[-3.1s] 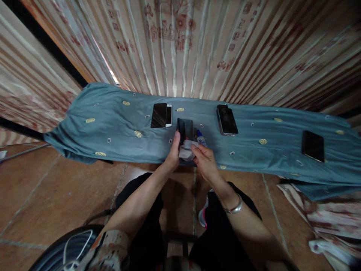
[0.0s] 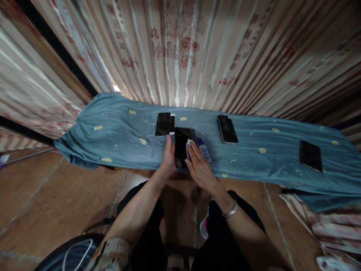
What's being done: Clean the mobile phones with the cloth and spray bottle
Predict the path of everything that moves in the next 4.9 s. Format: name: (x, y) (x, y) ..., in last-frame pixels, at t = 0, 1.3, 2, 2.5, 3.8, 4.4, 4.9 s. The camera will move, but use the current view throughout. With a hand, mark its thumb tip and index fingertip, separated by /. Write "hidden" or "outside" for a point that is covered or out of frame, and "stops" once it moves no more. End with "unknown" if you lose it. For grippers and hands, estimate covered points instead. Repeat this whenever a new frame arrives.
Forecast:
black smartphone: (182, 147) (176, 140) (182, 139) (187, 142) (187, 154) (185, 152) (181, 144)
light gray cleaning cloth: (190, 146) (180, 153) (181, 147) (186, 141) (194, 136) (192, 138) (184, 146)
left hand: (169, 136)/(188, 135) (160, 131)/(178, 127) (168, 136)/(186, 135) (176, 140)/(189, 139) (178, 140)/(192, 139) (177, 139)/(191, 138) (168, 135)/(184, 134)
right hand: (186, 160)/(186, 145) (174, 175)/(172, 156) (171, 171)/(174, 150) (179, 161)/(180, 143) (190, 151)/(193, 136) (183, 156)/(186, 138) (175, 167)/(178, 147)

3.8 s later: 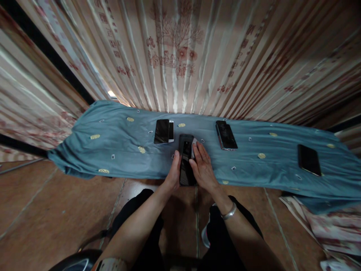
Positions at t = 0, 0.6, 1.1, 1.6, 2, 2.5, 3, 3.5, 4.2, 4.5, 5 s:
black smartphone: (187, 163) (185, 161) (181, 152) (176, 150) (176, 150) (187, 156) (190, 154) (188, 153) (187, 150) stops
light gray cleaning cloth: (195, 145) (192, 146) (185, 154) (183, 161) (199, 187) (200, 181) (202, 175) (198, 174) (197, 169) stops
dark gray phone case: (186, 139) (186, 139) (186, 139) (186, 139) (186, 139) (186, 139) (186, 139) (186, 139) (186, 139) (193, 146) (191, 147)
left hand: (178, 149)/(192, 147) (177, 148)/(191, 146) (168, 144)/(184, 142) (160, 141)/(180, 140) (160, 137)/(180, 137) (178, 144)/(195, 148) (181, 147)/(193, 150) (180, 159)/(179, 148) (179, 161)/(179, 149) (179, 163)/(179, 150) (180, 159)/(180, 151)
right hand: (190, 160)/(193, 144) (184, 166)/(186, 147) (175, 177)/(178, 156) (185, 180)/(175, 166) (195, 173)/(190, 179) (198, 167)/(196, 171) (200, 162)/(200, 167) (196, 160)/(195, 167) (196, 157)/(195, 163) stops

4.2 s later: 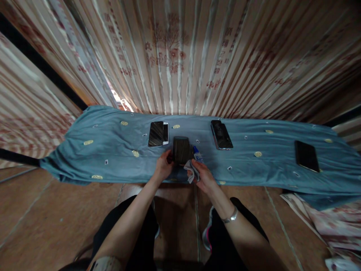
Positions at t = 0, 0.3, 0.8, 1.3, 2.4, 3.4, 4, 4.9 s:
black smartphone: (182, 152) (182, 151) (180, 152) (179, 153) (189, 157) (190, 153) (182, 164) (199, 151)
light gray cleaning cloth: (191, 171) (190, 169) (189, 171) (193, 174) (209, 191) (204, 188) (201, 194) (212, 185)
dark gray phone case: (181, 139) (181, 149) (178, 151) (178, 152) hidden hidden hidden hidden
left hand: (174, 163)/(174, 151) (174, 165)/(174, 153) (175, 162)/(174, 154) (176, 157)/(173, 156) (181, 165)/(182, 160) (186, 164)/(185, 155) (174, 154)/(173, 147) (194, 173)/(193, 159)
right hand: (189, 159)/(189, 165) (188, 158)/(188, 166) (188, 157)/(188, 165) (190, 158)/(189, 168) (199, 172)/(193, 175) (196, 174)/(197, 171) (192, 181)/(193, 175) (205, 169)/(205, 169)

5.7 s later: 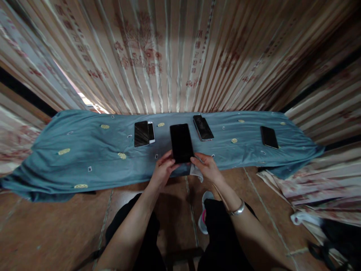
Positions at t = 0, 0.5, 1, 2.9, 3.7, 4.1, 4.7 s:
black smartphone: (182, 143) (178, 149) (192, 164) (205, 130) stops
light gray cleaning cloth: (196, 172) (196, 175) (208, 165) (214, 149) (211, 150) (216, 147) (190, 149)
left hand: (176, 159)/(175, 152) (170, 153)/(169, 147) (184, 165)/(183, 155) (206, 144)/(202, 138) (209, 146)/(202, 138) (210, 146)/(203, 137) (192, 147)/(191, 147)
right hand: (189, 158)/(190, 163) (186, 164)/(186, 167) (203, 147)/(199, 146) (210, 137)/(213, 141) (211, 137)/(211, 135) (216, 136)/(216, 134) (196, 147)/(192, 136)

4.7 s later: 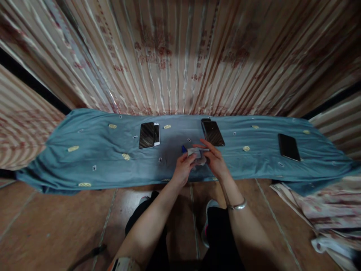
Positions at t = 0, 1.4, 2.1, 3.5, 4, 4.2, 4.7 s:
light gray cleaning cloth: (196, 155) (161, 155) (166, 156) (171, 160) (172, 160) (175, 162) (182, 161)
spray bottle with blue cap: (184, 150) (179, 162) (180, 171) (191, 164) (198, 161) stops
left hand: (198, 153)/(197, 153) (164, 153)/(164, 154) (162, 151)/(165, 150) (165, 154)/(170, 152) (166, 153)/(171, 152) (168, 151)/(177, 154) (155, 147)/(147, 138)
right hand: (202, 153)/(199, 141) (178, 155)/(170, 147) (178, 161)/(170, 158) (182, 157)/(183, 145) (183, 153)/(183, 147) (179, 156)/(177, 157) (186, 151)/(183, 152)

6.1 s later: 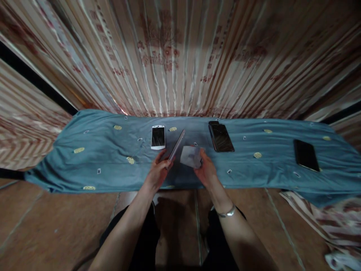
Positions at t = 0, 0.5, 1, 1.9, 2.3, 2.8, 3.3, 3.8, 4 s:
light gray cleaning cloth: (191, 157) (208, 153) (189, 157) (203, 151) (208, 149) (196, 157) (195, 155) (193, 163) (199, 155)
smartphone with white back: (177, 146) (199, 164) (195, 150) (204, 168) (202, 166) (197, 163) (198, 169) (198, 170) (199, 173)
left hand: (171, 161)/(166, 150) (191, 174)/(193, 164) (190, 169)/(189, 161) (199, 176)/(201, 167) (197, 172)/(200, 165) (192, 167)/(196, 163) (195, 170)/(198, 168) (193, 172)/(196, 168) (196, 175)/(200, 167)
right hand: (200, 148)/(195, 147) (209, 151)/(208, 138) (190, 167)/(181, 154) (209, 151)/(210, 138) (210, 151)/(209, 140) (200, 160)/(195, 146) (200, 163)/(191, 150) (198, 166)/(190, 151) (205, 158)/(199, 143)

